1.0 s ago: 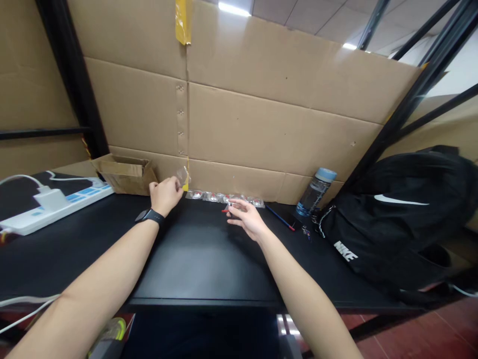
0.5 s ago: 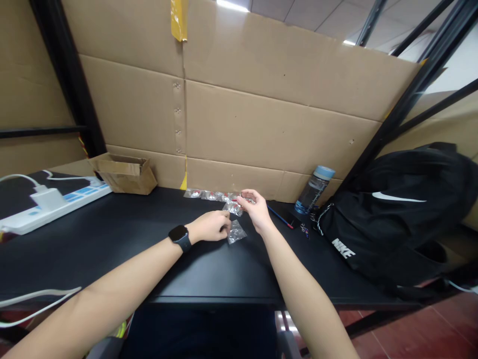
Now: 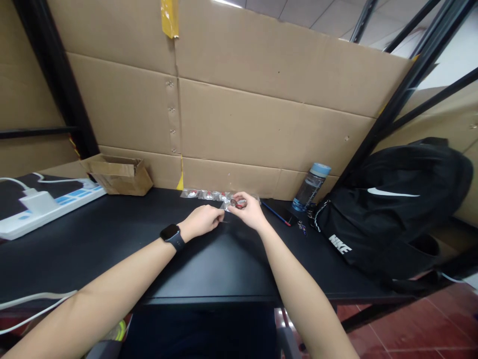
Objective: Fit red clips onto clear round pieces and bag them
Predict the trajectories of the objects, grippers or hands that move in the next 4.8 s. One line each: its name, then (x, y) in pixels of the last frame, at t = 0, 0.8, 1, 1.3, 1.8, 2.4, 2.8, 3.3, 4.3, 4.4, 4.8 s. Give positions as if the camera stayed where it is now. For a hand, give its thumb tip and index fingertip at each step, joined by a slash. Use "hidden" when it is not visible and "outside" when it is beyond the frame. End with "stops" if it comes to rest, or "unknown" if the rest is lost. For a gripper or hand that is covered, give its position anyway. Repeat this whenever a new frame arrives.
left hand: (216, 222)/(220, 224) (219, 234)/(227, 227) (219, 238)/(227, 229) (218, 242)/(227, 230) (220, 243)/(230, 229) (222, 245)/(231, 229) (225, 244)/(232, 229) (225, 244)/(232, 230) (209, 218)/(223, 211) (215, 215)/(223, 206) (217, 215)/(223, 202)
right hand: (229, 208)/(232, 200) (227, 226)/(230, 223) (227, 224)/(232, 221) (226, 228)/(228, 222) (229, 227)/(231, 225) (228, 227)/(227, 224) (226, 225)/(226, 221) (228, 216)/(227, 211) (227, 215)/(226, 217) (227, 214)/(227, 216) (227, 217)/(225, 208)

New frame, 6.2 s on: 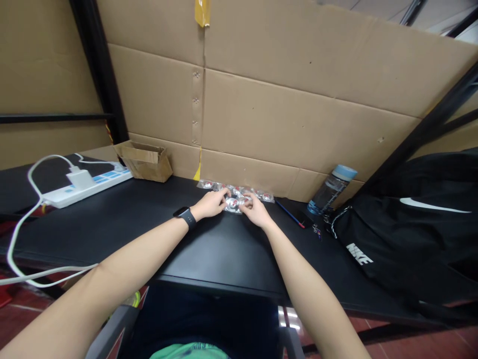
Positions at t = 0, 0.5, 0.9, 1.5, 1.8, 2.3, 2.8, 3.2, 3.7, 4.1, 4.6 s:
small clear plastic bag: (235, 203) (232, 203) (242, 202) (245, 203) (245, 203) (245, 203) (243, 204) (242, 209) (240, 205) (239, 203) (239, 198)
small clear plastic bag: (230, 198) (230, 198) (230, 198) (230, 198) (230, 198) (230, 198) (230, 200) (220, 200) (205, 190) stops
left hand: (227, 204)/(232, 197) (227, 206)/(223, 203) (227, 200)/(221, 202) (216, 200)/(217, 193) (216, 201)/(217, 194) (216, 201)/(218, 187) (229, 211)/(237, 200) (215, 206)/(226, 198) (233, 198)/(232, 200) (235, 206)/(232, 192) (236, 198)/(237, 198)
right hand: (240, 208)/(242, 197) (238, 216)/(237, 208) (243, 214)/(243, 199) (253, 216)/(255, 204) (253, 217)/(254, 204) (252, 213)/(256, 195) (246, 217)/(243, 203) (246, 208)/(242, 205) (244, 205)/(245, 206) (247, 193)/(252, 200) (246, 197)/(250, 201)

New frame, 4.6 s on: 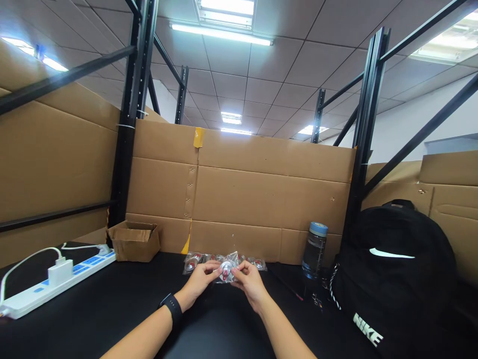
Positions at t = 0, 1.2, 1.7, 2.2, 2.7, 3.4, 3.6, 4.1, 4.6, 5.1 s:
small clear plastic bag: (227, 270) (234, 272) (232, 275) (210, 243) (193, 249) (169, 257) stops
small clear plastic bag: (192, 265) (192, 265) (192, 265) (192, 265) (192, 265) (195, 268) (195, 269) (197, 271) (216, 274) (222, 270)
clear round piece with red clip: (226, 273) (229, 305) stops
clear round piece with red clip: (192, 264) (192, 264) (192, 264) (192, 264) (192, 264) hidden hidden hidden (216, 275) (217, 269)
left hand: (224, 271)/(225, 271) (227, 285)/(235, 280) (226, 290)/(231, 281) (203, 256)/(209, 253) (183, 257)/(182, 253) (206, 280)/(209, 265) (203, 280)/(207, 267) (191, 278)/(203, 270) (219, 267)/(220, 269) (225, 272)/(223, 262)
right hand: (233, 269)/(238, 273) (236, 267)/(242, 265) (231, 272)/(239, 266) (239, 260)/(240, 261) (234, 265)/(235, 265) (231, 269)/(232, 272) (230, 270)/(231, 274) (226, 276)/(229, 280) (226, 289)/(226, 267) (234, 267)/(235, 272)

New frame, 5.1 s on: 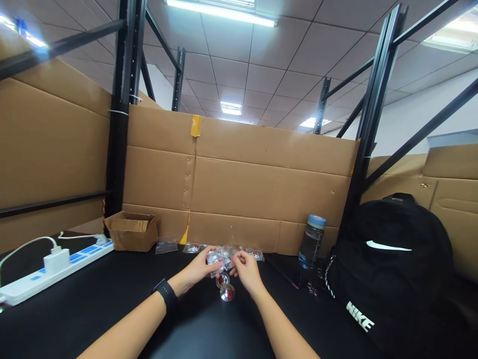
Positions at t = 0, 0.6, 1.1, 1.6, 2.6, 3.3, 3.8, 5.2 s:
small clear plastic bag: (220, 260) (224, 266) (225, 267) (226, 263) (224, 263) (222, 254) (167, 242) (168, 245)
clear round piece with red clip: (215, 259) (222, 266) (225, 268) (229, 277) hidden (235, 274) (235, 274) (245, 287)
left hand: (223, 263)/(221, 253) (223, 275)/(223, 266) (223, 267)/(223, 263) (223, 260)/(223, 250) (220, 257)/(221, 254) (219, 260)/(223, 262) (167, 253)/(172, 251) (241, 309)/(249, 284)
right hand: (232, 257)/(233, 263) (229, 271)/(229, 265) (229, 276)/(229, 275) (232, 262)/(229, 262) (229, 263)/(226, 255) (231, 257)/(229, 248) (240, 265)/(238, 259) (245, 261)/(243, 259)

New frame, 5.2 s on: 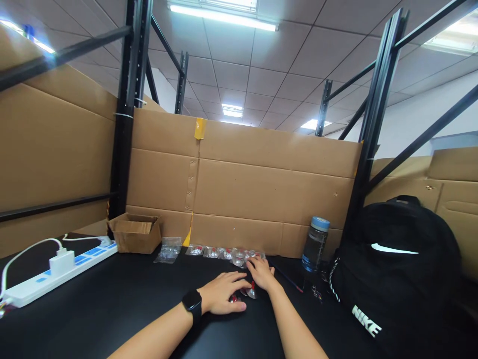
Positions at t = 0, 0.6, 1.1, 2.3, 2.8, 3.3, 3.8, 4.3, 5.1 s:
small clear plastic bag: (258, 256) (259, 260) (259, 262) (236, 276) (236, 282) (235, 280) (233, 278) (237, 272) (236, 272)
clear round piece with red clip: (249, 290) (243, 297) stops
clear round piece with red clip: hidden (258, 260) (259, 263) (237, 276) (237, 285) (236, 289) (233, 289) (238, 280) (235, 284)
left hand: (245, 312)/(253, 287) (242, 312)/(250, 294) (235, 307)/(251, 295) (232, 281)/(235, 273) (233, 286)/(233, 283) (234, 275)/(235, 275) (232, 268)/(237, 267) (233, 270)/(235, 264) (233, 272)/(234, 268)
right hand: (248, 263)/(246, 262) (256, 268)/(255, 257) (263, 271)/(259, 261) (236, 266)/(235, 267) (238, 268)/(232, 267) (235, 268)/(231, 259) (233, 275)/(234, 261) (238, 263)/(241, 263) (238, 260)/(240, 258)

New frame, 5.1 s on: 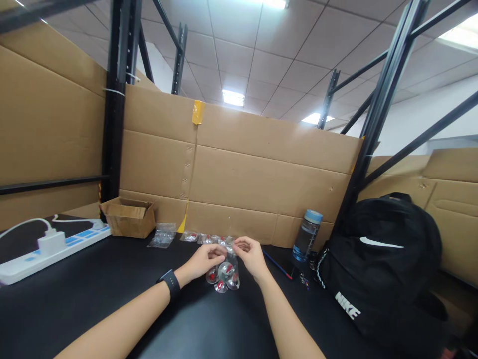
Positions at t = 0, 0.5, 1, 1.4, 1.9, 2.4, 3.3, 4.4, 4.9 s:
small clear plastic bag: (229, 258) (225, 255) (227, 250) (229, 248) (230, 247) (229, 246) (230, 252) (168, 232) (168, 230)
clear round piece with red clip: (228, 269) (230, 283) stops
left hand: (226, 258)/(227, 255) (222, 246)/(222, 241) (222, 247)/(218, 243) (225, 254)/(228, 241) (226, 258)/(226, 234) (224, 255)/(224, 233) (224, 265)/(228, 245) (165, 244)/(166, 238) (168, 242)/(170, 240)
right hand: (232, 247)/(233, 245) (229, 251)/(233, 240) (235, 246)/(242, 246) (234, 249)/(232, 243) (235, 255)/(239, 228) (235, 249)/(234, 238) (230, 262)/(233, 239) (238, 256)/(234, 244) (241, 257)/(234, 256)

